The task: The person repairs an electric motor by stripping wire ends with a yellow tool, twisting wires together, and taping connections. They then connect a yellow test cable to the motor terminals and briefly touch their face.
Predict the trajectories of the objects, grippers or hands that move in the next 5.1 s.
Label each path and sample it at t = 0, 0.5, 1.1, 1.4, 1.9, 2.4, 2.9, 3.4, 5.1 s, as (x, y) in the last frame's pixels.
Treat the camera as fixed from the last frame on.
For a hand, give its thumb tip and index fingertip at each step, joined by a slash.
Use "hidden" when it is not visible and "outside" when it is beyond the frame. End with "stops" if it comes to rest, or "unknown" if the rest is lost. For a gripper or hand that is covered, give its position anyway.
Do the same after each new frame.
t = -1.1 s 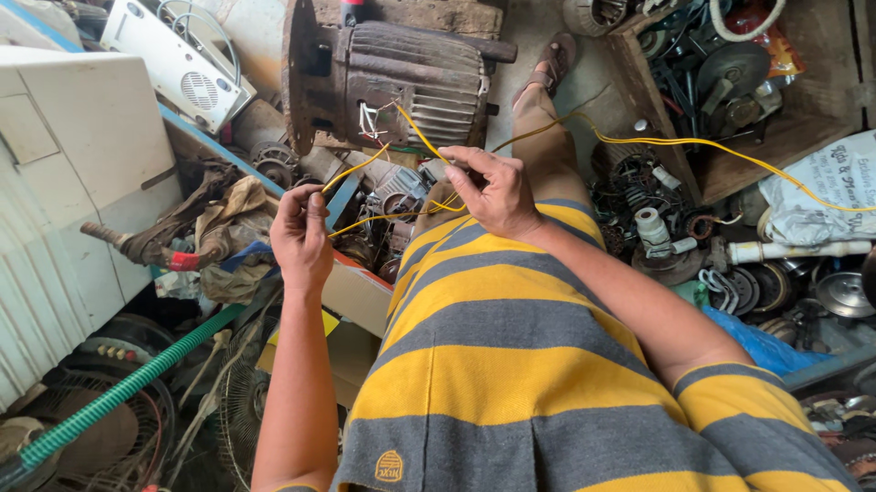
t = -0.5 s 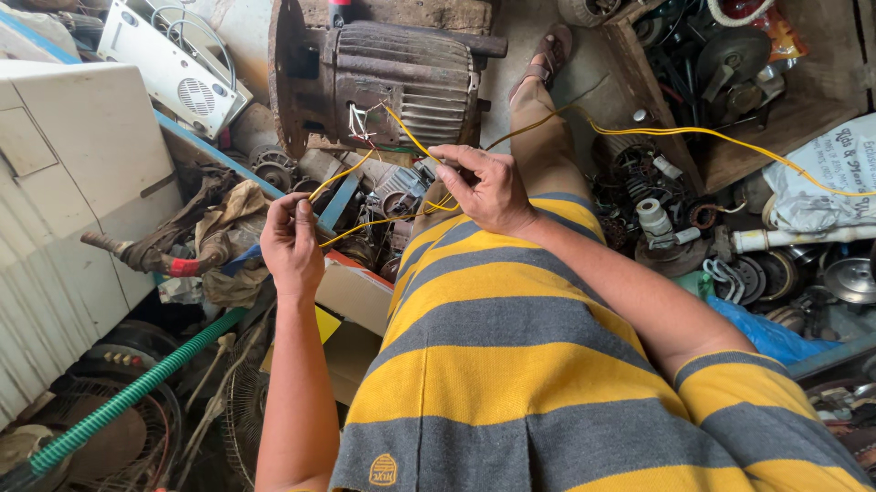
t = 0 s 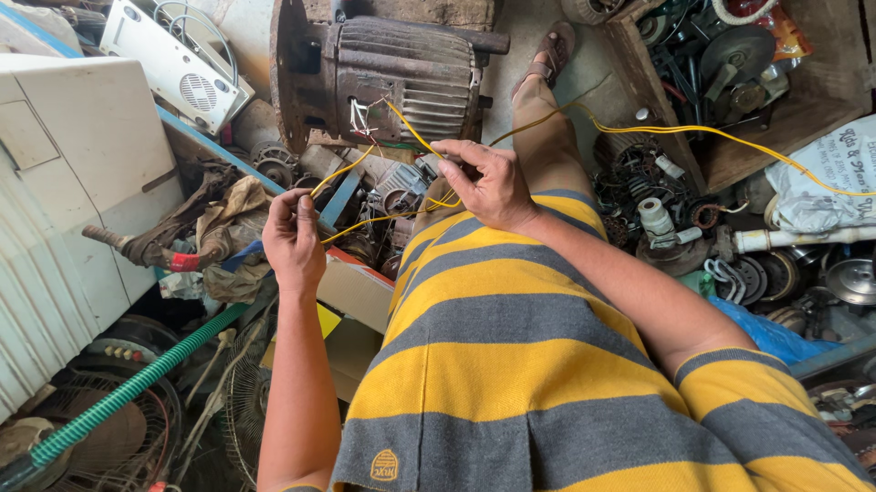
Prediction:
yellow test cable: (441, 204) (444, 202) (443, 204) (443, 203) (443, 203) (444, 202) (444, 187) (529, 178) (557, 139)
left hand: (307, 199)/(310, 195) (309, 198)/(312, 193) (309, 199)/(312, 194) (309, 198)/(312, 194) (308, 198)/(311, 194) (308, 199)/(311, 195) (308, 229)/(311, 223) (406, 205)/(401, 196) (531, 121)/(522, 113)
right hand: (441, 165)/(436, 145) (442, 163)/(436, 144) (442, 164)/(438, 143) (443, 163)/(438, 142) (444, 161)/(439, 141) (444, 162)/(438, 142) (457, 188)/(451, 165) (576, 171)/(575, 154) outside

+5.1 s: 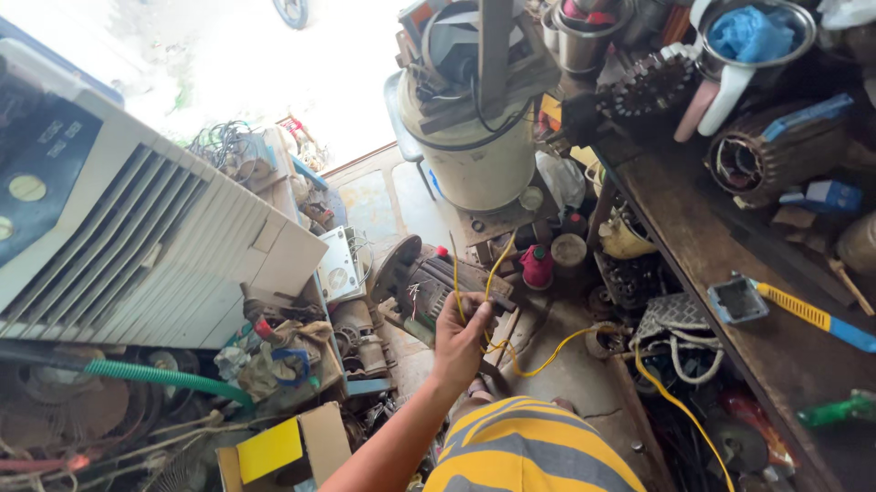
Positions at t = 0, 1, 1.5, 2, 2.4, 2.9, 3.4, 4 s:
yellow test cable: (527, 373) (462, 228) (463, 201) (464, 176) hidden hidden hidden hidden
left hand: (487, 303)/(486, 300) (270, 122)/(285, 128) (362, 157)/(377, 148) (379, 255)/(394, 252) (407, 320)/(406, 315) (396, 273)/(391, 253) (423, 300)/(415, 251) (434, 335)/(430, 273)
right hand: (831, 401)/(852, 395) (497, 302)/(505, 288) unknown

